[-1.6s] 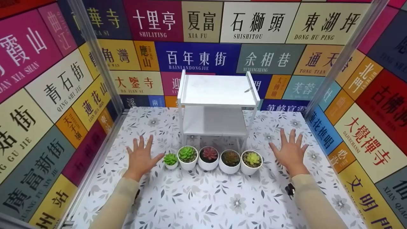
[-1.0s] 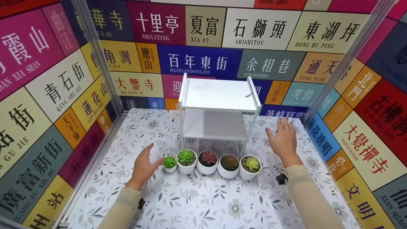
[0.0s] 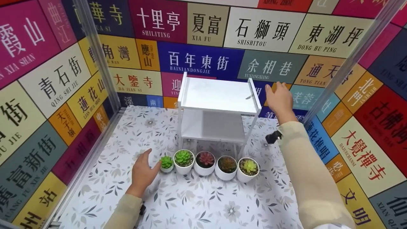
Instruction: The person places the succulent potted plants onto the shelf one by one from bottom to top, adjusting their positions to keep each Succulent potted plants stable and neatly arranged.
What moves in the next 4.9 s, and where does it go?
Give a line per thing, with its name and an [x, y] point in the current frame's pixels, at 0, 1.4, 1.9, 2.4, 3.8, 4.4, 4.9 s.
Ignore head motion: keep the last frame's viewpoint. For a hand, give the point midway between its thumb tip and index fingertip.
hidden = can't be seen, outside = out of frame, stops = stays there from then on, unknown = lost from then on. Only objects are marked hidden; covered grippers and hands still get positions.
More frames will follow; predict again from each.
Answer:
left hand: [159, 152] [164, 157] [165, 161] [168, 164] [172, 160] [172, 161] [169, 159]
right hand: [275, 82] [245, 86] stops

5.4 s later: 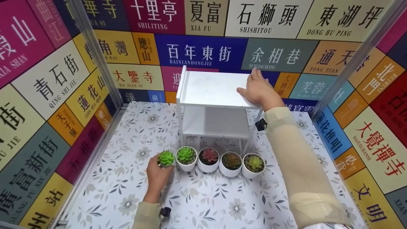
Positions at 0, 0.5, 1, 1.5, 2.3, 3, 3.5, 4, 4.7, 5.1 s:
small green succulent in small white pot: [167, 159] [170, 154] [173, 152] [175, 150] [181, 144] [185, 139] [186, 136] [188, 133] stops
left hand: [171, 156] [176, 152] [179, 149] [180, 147] [185, 141] [190, 137] [190, 134] [192, 132] stops

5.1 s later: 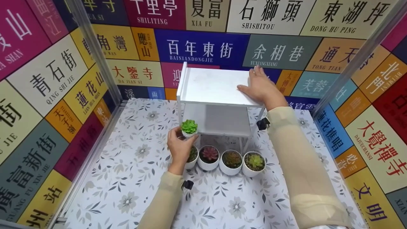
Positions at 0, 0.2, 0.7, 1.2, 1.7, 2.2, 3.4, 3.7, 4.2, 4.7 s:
left hand: [194, 129] [194, 128] [195, 128] [194, 127] [194, 127] [191, 126] [186, 136] [186, 139] [182, 142] [182, 144]

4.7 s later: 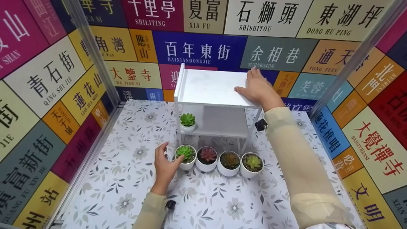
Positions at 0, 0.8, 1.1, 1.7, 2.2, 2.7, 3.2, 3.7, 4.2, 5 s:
left hand: [180, 146] [187, 151] [188, 151] stops

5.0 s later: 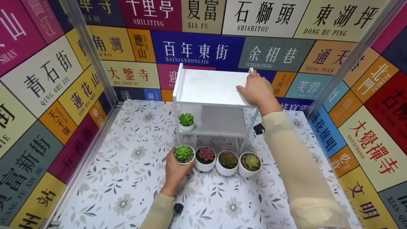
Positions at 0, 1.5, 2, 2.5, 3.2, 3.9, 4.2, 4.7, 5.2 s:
green succulent in larger white pot: [184, 155] [183, 155] [183, 153] [185, 150] [189, 146] [194, 142] [196, 139] [201, 134] [203, 131]
left hand: [189, 151] [187, 153] [186, 150] [189, 146] [193, 143] [197, 139] [200, 137] [204, 132] [206, 129]

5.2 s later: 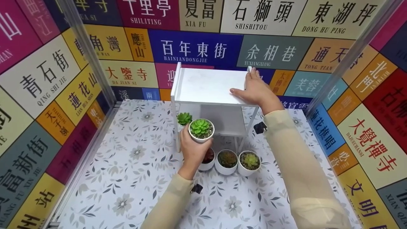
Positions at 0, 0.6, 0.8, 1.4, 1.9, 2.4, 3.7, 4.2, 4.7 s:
green succulent in larger white pot: [202, 130] [203, 128] [204, 127] [204, 126] [205, 123] [205, 122] [207, 116] stops
left hand: [205, 128] [207, 125] [207, 125] [207, 124] [206, 124] [206, 123] [206, 127] [207, 130] [208, 136]

